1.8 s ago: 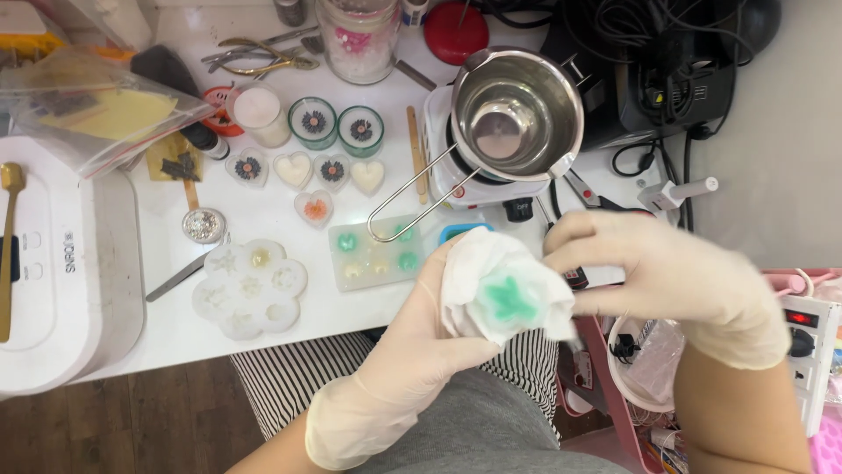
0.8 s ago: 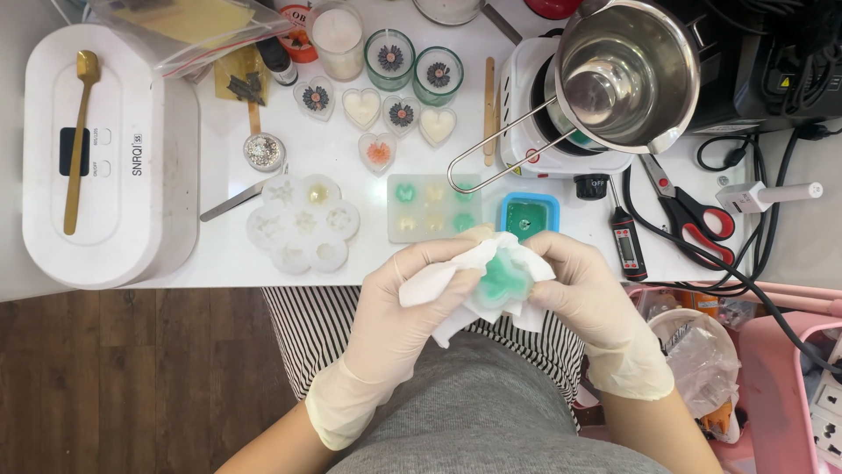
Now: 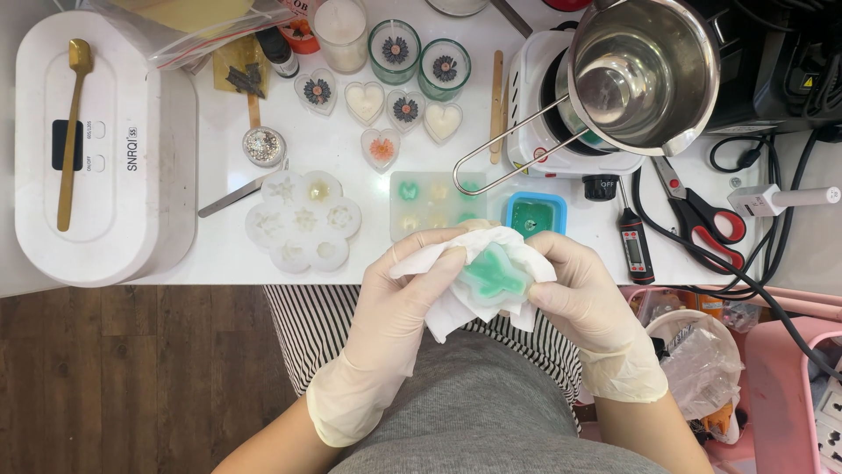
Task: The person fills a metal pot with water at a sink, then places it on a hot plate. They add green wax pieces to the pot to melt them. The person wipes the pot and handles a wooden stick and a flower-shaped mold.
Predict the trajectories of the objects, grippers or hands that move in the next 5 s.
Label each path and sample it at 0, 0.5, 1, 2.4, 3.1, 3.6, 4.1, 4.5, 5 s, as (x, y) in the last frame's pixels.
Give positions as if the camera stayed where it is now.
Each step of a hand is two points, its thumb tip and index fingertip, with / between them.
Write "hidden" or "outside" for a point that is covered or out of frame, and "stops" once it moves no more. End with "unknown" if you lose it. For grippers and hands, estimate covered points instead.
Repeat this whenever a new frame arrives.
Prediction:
small clover-shaped mold with green wax: (495, 276) (496, 278) (493, 279) (589, 285) (578, 247) stops
white paper tissue: (463, 279) (465, 276) (490, 293) (484, 292) (488, 314) (559, 303) (706, 171) (715, 181) (715, 181)
left hand: (460, 256)/(474, 231) (464, 265)/(474, 237) (457, 249)/(479, 235) (444, 257)/(471, 249) (460, 296)/(476, 283) (556, 322)/(561, 249) (506, 296)/(516, 266) (501, 284)/(522, 278) (499, 291)/(522, 289)
right hand: (535, 290)/(518, 263) (534, 287)/(519, 262) (551, 265)/(537, 265) (591, 317)/(618, 252) (564, 259)/(609, 222) (590, 310)/(590, 294) (724, 198)/(763, 156) (569, 275)/(582, 224) (614, 249)/(645, 223)

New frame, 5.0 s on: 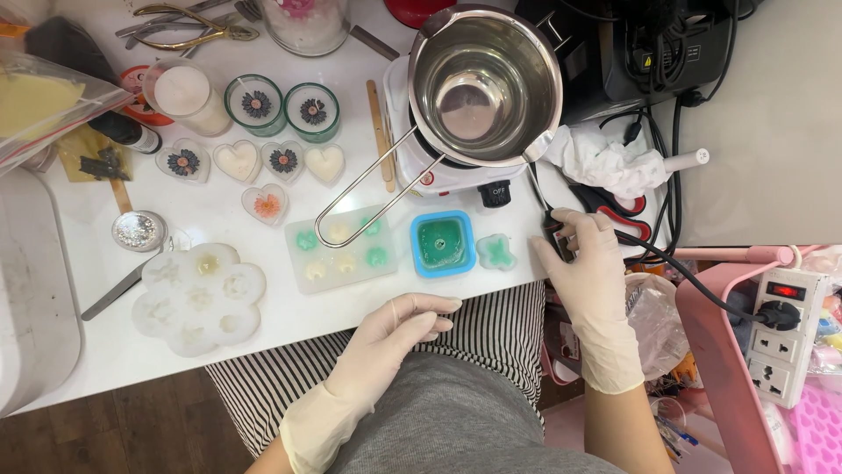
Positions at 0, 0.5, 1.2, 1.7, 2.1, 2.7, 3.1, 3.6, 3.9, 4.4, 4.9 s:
small clover-shaped mold with green wax: (496, 252) (496, 252) (496, 252) (496, 253) (496, 253) (497, 253) (505, 261) (419, 321) (374, 344) (241, 444) outside
left hand: (426, 318)/(451, 308) (435, 330)/(458, 321) (415, 332)/(436, 322) (416, 332)/(437, 322) (418, 326)/(440, 318) (420, 323)/(443, 317) (423, 316)/(444, 305) (371, 255)/(439, 229) (328, 270)/(407, 232) (175, 405)/(240, 340) outside/(125, 374)
right hand: (534, 245)/(556, 215) (448, 290)/(455, 215) (457, 278)/(466, 211) (481, 271)/(504, 224) (482, 273)/(512, 217) (489, 274)/(512, 210) (496, 284)/(528, 213) (413, 351)/(420, 261) (370, 381)/(361, 283) (296, 361)/(276, 323) (242, 283)/(260, 265)

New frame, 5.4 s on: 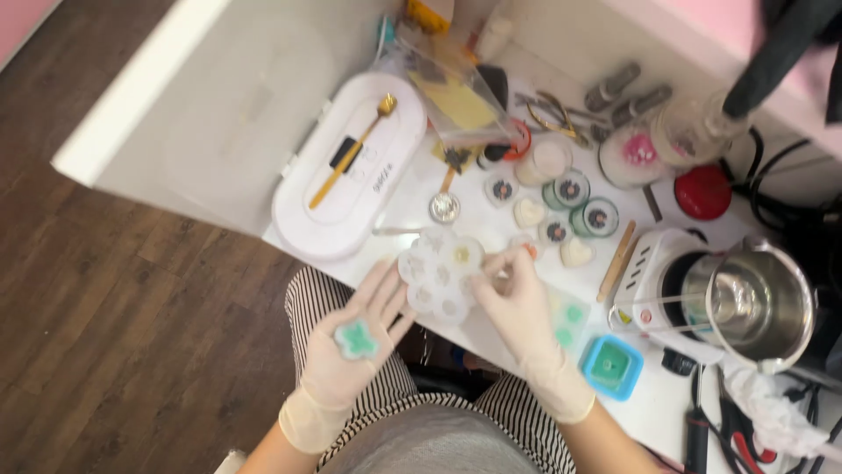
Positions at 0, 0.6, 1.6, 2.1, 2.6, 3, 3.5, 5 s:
small clover-shaped mold with green wax: (355, 340) outside hidden outside outside outside outside outside
white flower-shaped multi-cavity silicone mold: (442, 274) (364, 277) hidden outside outside outside outside outside
left hand: (354, 302)/(391, 259) (99, 398)/(255, 299) unknown
right hand: (473, 283)/(490, 270) (458, 273)/(417, 216) unknown

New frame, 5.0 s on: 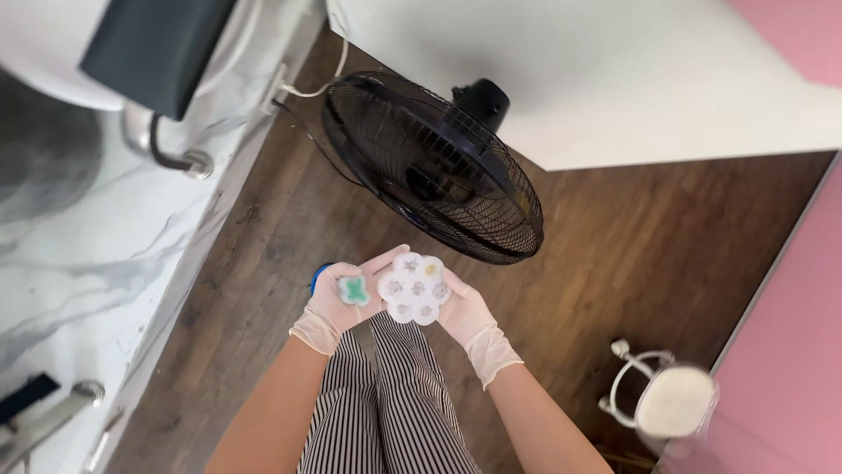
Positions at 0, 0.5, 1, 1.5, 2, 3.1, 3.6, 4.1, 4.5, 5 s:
small clover-shaped mold with green wax: (354, 290) (367, 260) (364, 264) (385, 279) (405, 291) (424, 301) (436, 300) (454, 295) (459, 296) (451, 294)
white flower-shaped multi-cavity silicone mold: (414, 288) (417, 274) (413, 288) (421, 305) (447, 316) (481, 313) (493, 310) (498, 306) (500, 303) (503, 300)
left hand: (355, 267)/(410, 252) (371, 239)/(416, 238) (373, 246)/(415, 250) (391, 259)/(437, 273) (413, 270)/(458, 283) (436, 272)/(471, 284) (446, 271)/(486, 281) (464, 264)/(504, 275) (472, 276)/(506, 270) (460, 277)/(486, 268)
right hand: (447, 269)/(424, 263) (448, 264)/(428, 258) (446, 274)/(428, 271) (448, 286)/(433, 282) (468, 294)/(460, 295) (419, 316)/(441, 274) (425, 320)/(449, 277) (537, 286)/(523, 279) (533, 288)/(503, 284) (528, 279)/(508, 278)

